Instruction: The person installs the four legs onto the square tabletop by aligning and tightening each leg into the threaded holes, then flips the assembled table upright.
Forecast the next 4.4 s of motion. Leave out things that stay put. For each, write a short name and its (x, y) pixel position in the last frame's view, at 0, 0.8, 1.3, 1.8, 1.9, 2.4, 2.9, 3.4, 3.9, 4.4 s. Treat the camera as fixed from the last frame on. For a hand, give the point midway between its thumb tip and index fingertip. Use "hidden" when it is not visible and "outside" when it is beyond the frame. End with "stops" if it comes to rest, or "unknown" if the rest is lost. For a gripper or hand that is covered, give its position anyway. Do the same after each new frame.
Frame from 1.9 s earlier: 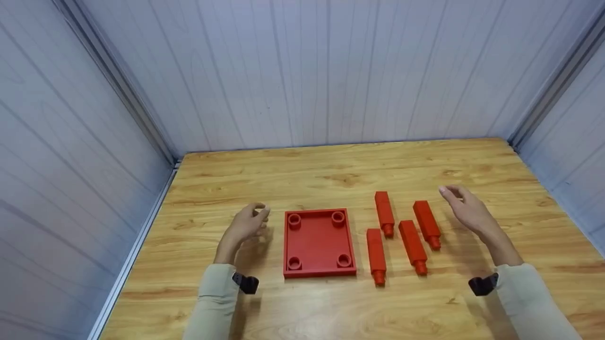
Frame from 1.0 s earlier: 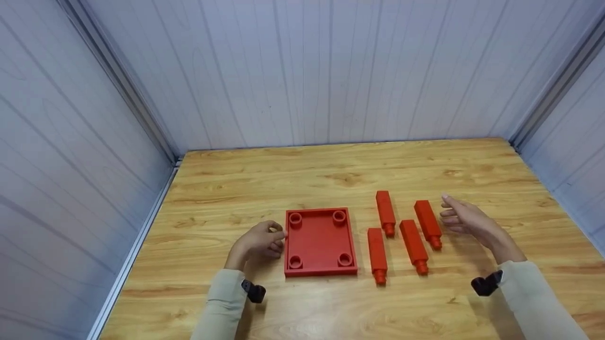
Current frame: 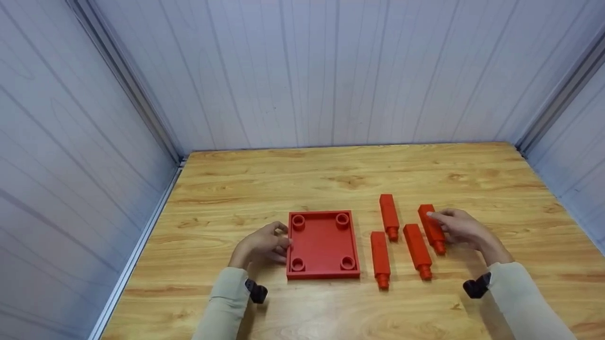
red square table leg: (432, 228) (432, 228) (434, 228) (436, 226) (437, 224) (437, 218) (430, 214) (421, 212) (410, 209) (401, 207)
right hand: (428, 212) (426, 218) (427, 217) (433, 215) (434, 213) (435, 205) (428, 202) (419, 198) (410, 196) (400, 195)

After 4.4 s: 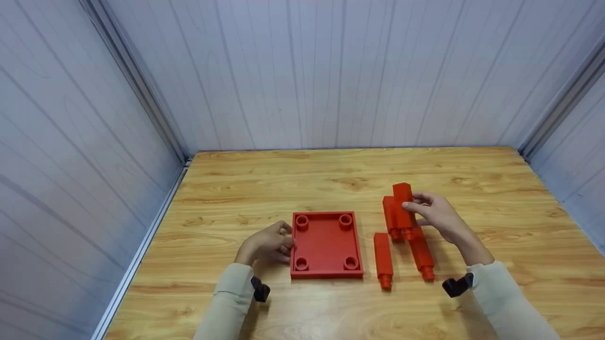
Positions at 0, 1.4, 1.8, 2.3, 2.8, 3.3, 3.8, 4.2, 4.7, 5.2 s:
red square table leg: (405, 209) (389, 206) (382, 206) (375, 204) (366, 203) (357, 202) (347, 202) (339, 202) (330, 203) (319, 202)
right hand: (403, 196) (388, 193) (382, 193) (375, 193) (365, 193) (356, 192) (347, 193) (340, 193) (330, 195) (318, 194)

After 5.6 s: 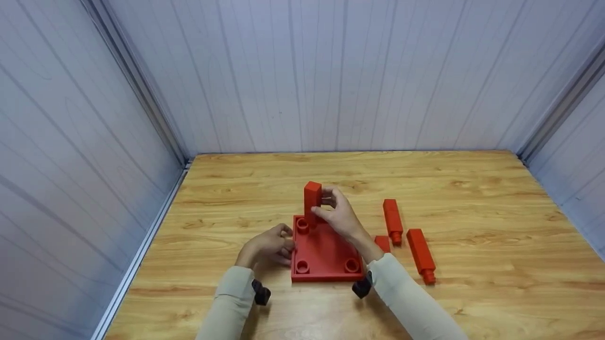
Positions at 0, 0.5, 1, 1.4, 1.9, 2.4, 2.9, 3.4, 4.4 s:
red square table leg: (312, 205) (306, 204) (303, 205) (300, 208) stops
right hand: (311, 197) (305, 197) (303, 198) (301, 201) (300, 202) (299, 205) (298, 202) stops

